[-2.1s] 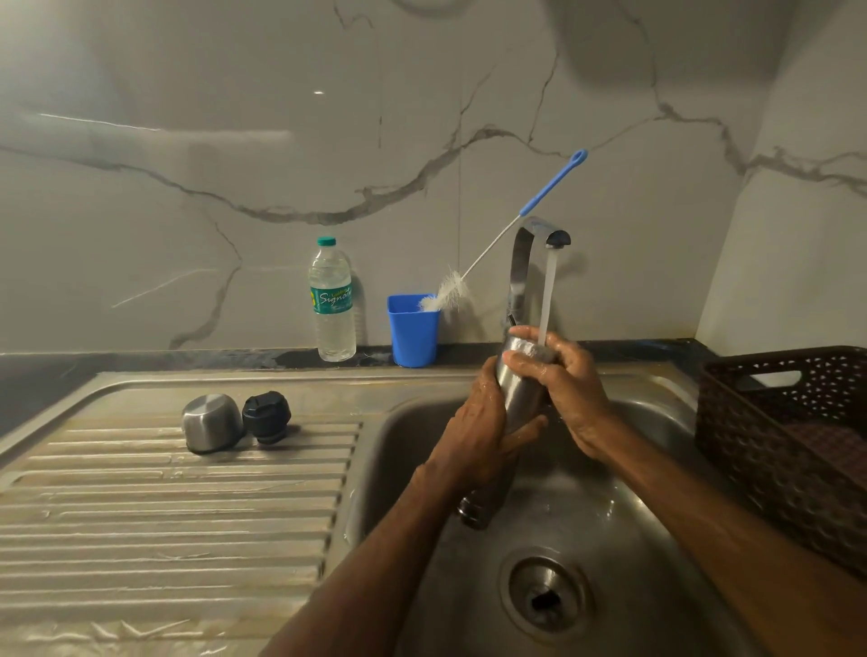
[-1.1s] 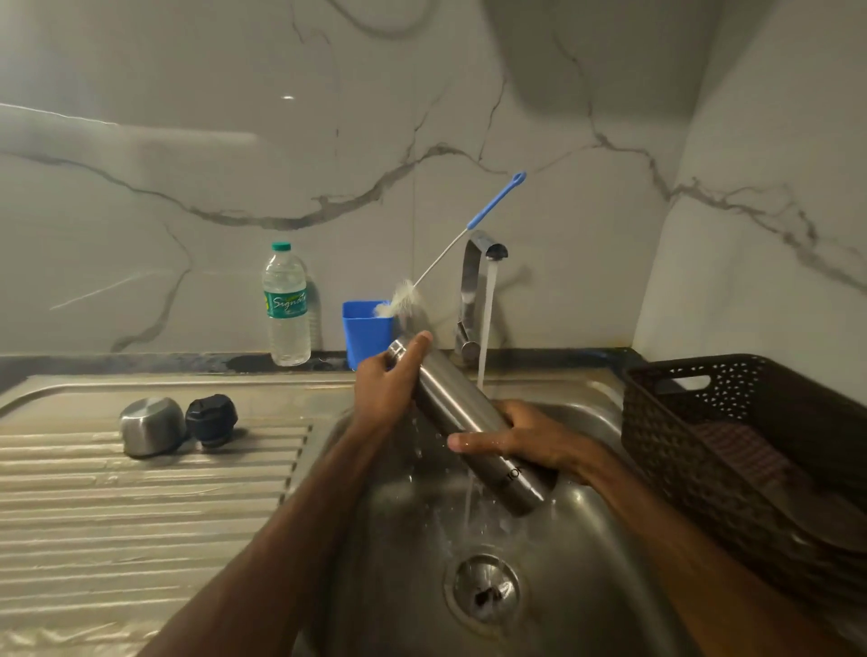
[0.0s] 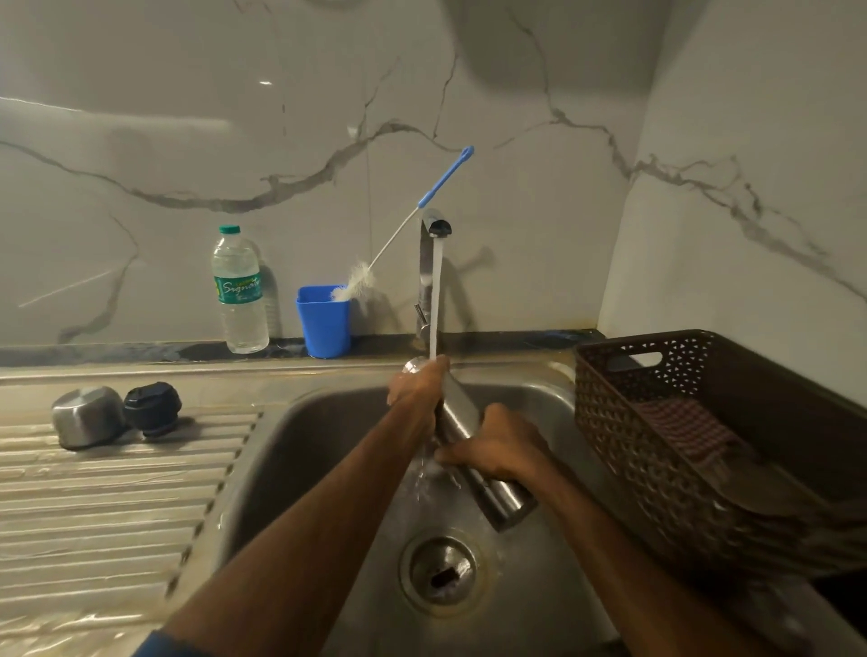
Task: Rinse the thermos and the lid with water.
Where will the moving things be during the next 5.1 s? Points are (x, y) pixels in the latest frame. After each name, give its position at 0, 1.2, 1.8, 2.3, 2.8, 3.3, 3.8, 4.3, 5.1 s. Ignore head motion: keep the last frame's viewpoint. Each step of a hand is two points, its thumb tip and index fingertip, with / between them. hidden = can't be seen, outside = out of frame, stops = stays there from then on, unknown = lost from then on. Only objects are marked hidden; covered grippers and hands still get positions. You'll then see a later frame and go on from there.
stainless steel thermos: (470, 444) (453, 432) (443, 454) (479, 420) (472, 371) (477, 375) (466, 380) (451, 374) (437, 401)
left hand: (453, 360)/(428, 379) (443, 341)/(439, 334) (415, 350)/(427, 352) (430, 375)/(434, 395) (423, 390)/(437, 417) (408, 350)/(410, 365) (415, 339)/(432, 340) (390, 398)/(402, 383) (385, 427)/(396, 413)
right hand: (437, 457)/(472, 424) (421, 432)/(443, 415) (419, 467)/(441, 424) (472, 381)/(459, 408) (434, 440)/(469, 376) (440, 417)/(475, 373) (433, 424)/(464, 378) (415, 409)/(455, 362) (405, 433)/(456, 380)

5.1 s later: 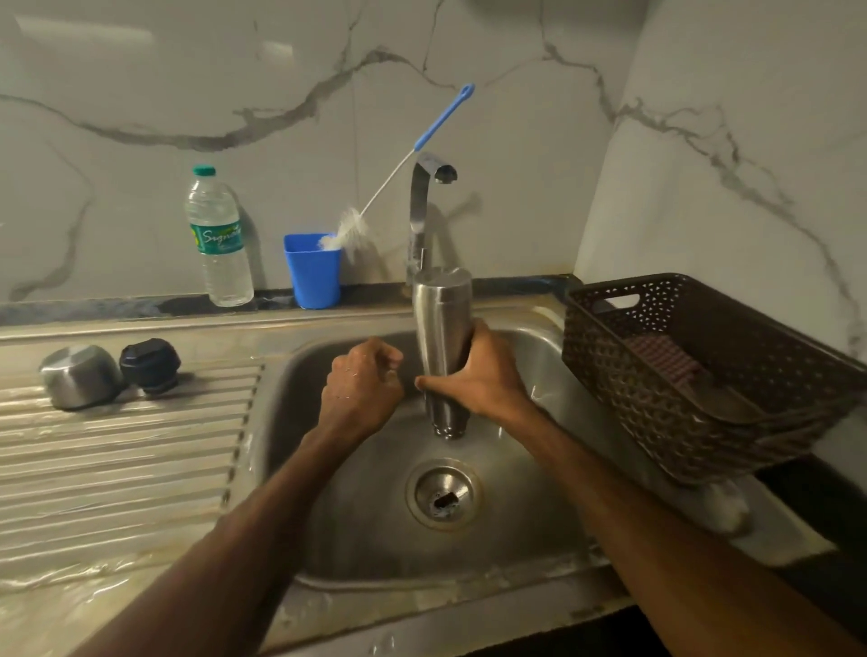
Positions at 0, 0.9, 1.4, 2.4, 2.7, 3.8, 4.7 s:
stainless steel thermos: (444, 345) (454, 323) (397, 298) (187, 281) stops
black thermos stopper lid: (149, 364) (149, 364) (149, 364) (151, 362) (151, 362) (116, 388) (439, 314)
left hand: (390, 373)/(400, 359) (397, 377)/(404, 361) (312, 324)/(325, 315) (171, 373)/(155, 331) (168, 371)/(159, 333) (151, 404)/(114, 353) (422, 311)/(418, 282)
right hand: (414, 377)/(457, 325) (418, 363)/(461, 314) (356, 339)/(409, 280) (147, 320)/(212, 259) (150, 321)/(213, 267) (231, 334)/(267, 320) (431, 290)/(423, 303)

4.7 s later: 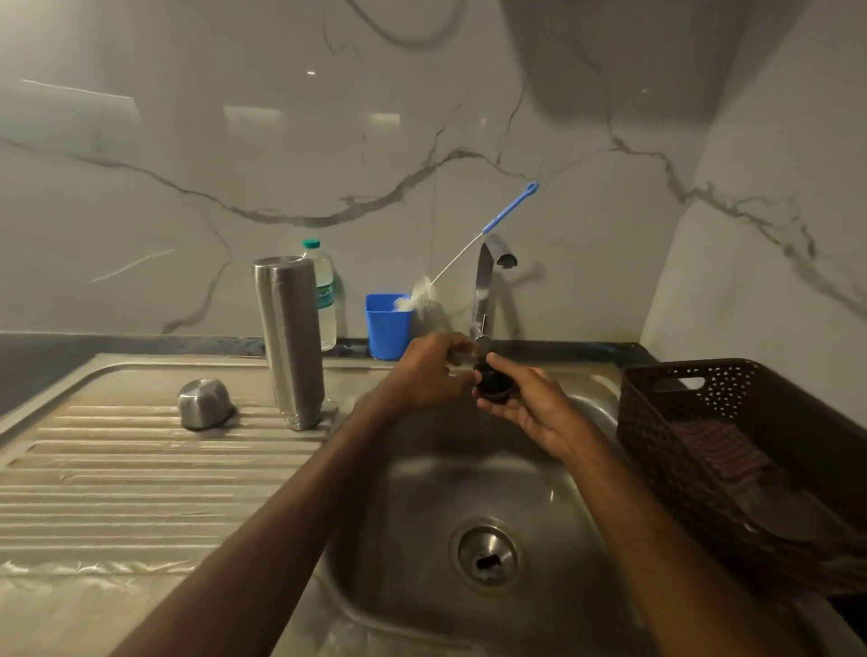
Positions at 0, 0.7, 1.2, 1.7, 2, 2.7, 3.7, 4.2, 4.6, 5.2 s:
black thermos stopper lid: (493, 381) (494, 400) (493, 401) (487, 402) (485, 401) (485, 401) (491, 401) (493, 409) (490, 407) (490, 395)
left hand: (478, 376)/(477, 348) (492, 315)/(487, 318) (479, 315)/(479, 323) (456, 385)/(463, 402) (458, 410)/(470, 427) (470, 404)/(467, 401) (485, 406)/(478, 396) (481, 405)/(481, 391) (473, 398)/(472, 390) (481, 404)/(476, 384)
right hand: (487, 359)/(480, 368) (476, 399)/(484, 392) (474, 404)/(482, 393) (466, 406)/(486, 385) (461, 411)/(480, 389) (481, 415)/(481, 395) (497, 413)/(488, 398) (481, 419)/(482, 397) (481, 413)/(485, 393) (487, 400)/(493, 392)

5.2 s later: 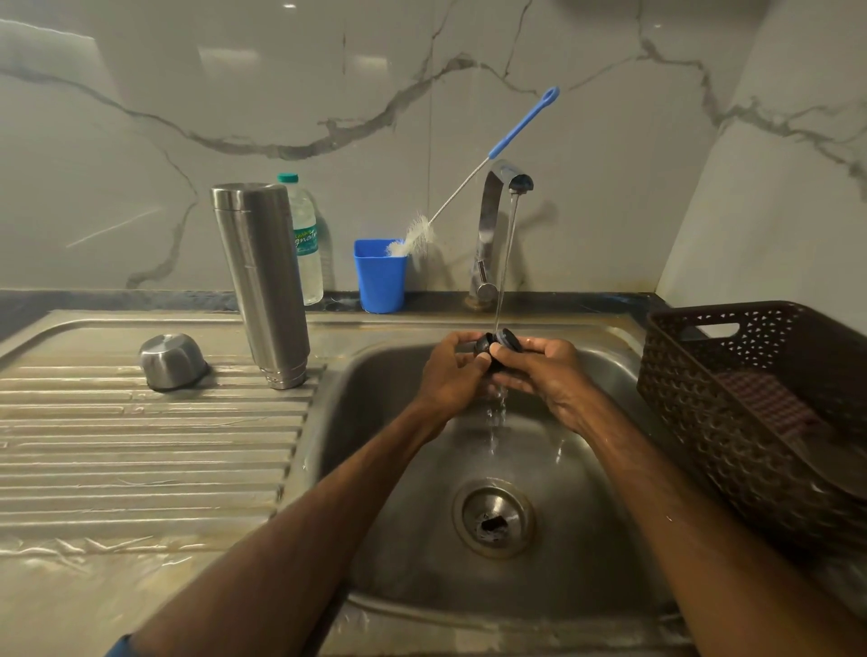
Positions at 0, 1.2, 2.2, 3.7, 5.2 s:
left hand: (487, 358)/(480, 337) (491, 356)/(502, 357) (476, 346)/(482, 324) (488, 347)/(495, 341) (472, 340)/(481, 342)
right hand: (493, 353)/(500, 346) (492, 328)/(506, 323) (499, 364)/(494, 338) (482, 372)/(486, 346) (499, 340)/(498, 332)

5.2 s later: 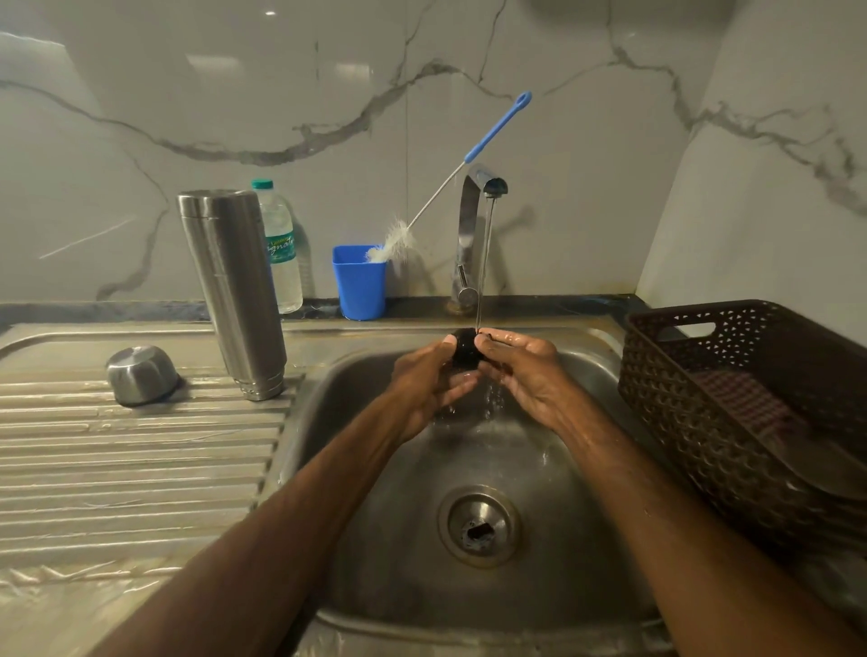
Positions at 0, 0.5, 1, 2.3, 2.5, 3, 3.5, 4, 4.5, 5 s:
black thermos stopper lid: (465, 348) (483, 355) (483, 355) (467, 340) (470, 351) (473, 364) (477, 374) (478, 365) (479, 374) (480, 376)
left hand: (453, 345)/(462, 348) (456, 374)/(474, 366) (452, 364)/(469, 373) (467, 337)/(451, 329) (474, 358)/(464, 333) (480, 371)/(465, 358) (468, 377)/(460, 364) (475, 363)/(475, 350) (476, 361)/(471, 350) (456, 361)/(462, 374)
right hand: (479, 344)/(479, 336) (477, 349)/(481, 325) (479, 344)/(487, 320) (475, 349)/(475, 338) (468, 387)/(471, 343) (460, 387)/(467, 356) (464, 396)/(463, 380) (466, 397)/(466, 357) (464, 395)/(459, 366) (464, 404)/(467, 386)

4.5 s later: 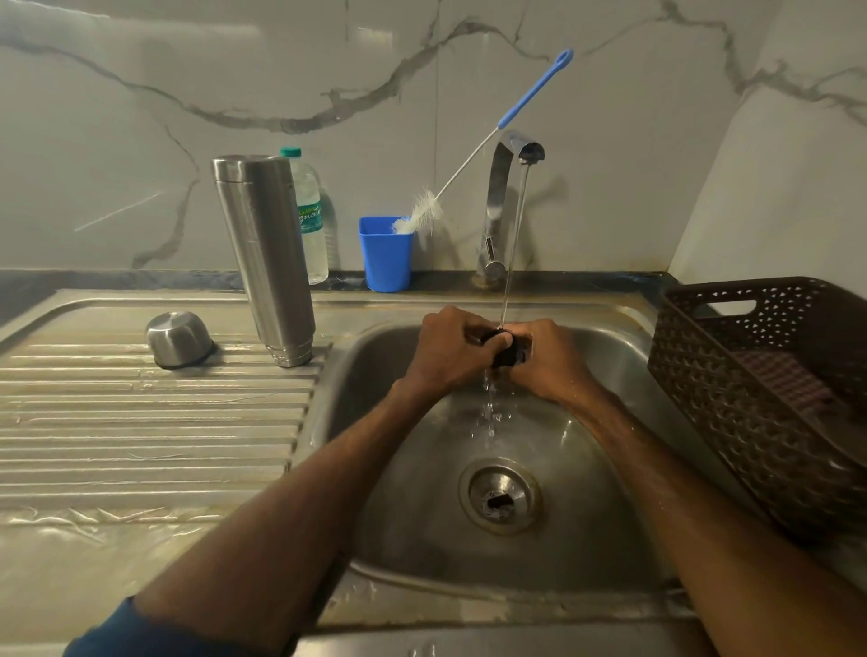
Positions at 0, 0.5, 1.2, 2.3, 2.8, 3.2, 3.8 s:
left hand: (503, 335)/(497, 324) (481, 334)/(487, 348) (491, 333)/(490, 325) (468, 314)/(482, 334) (468, 314)/(484, 333) (468, 313)/(484, 334) (481, 315)/(490, 324)
right hand: (489, 369)/(485, 340) (489, 378)/(493, 360) (491, 362)/(498, 330) (491, 354)/(498, 329) (488, 355)/(497, 329) (488, 360)/(496, 333) (496, 334)/(468, 343)

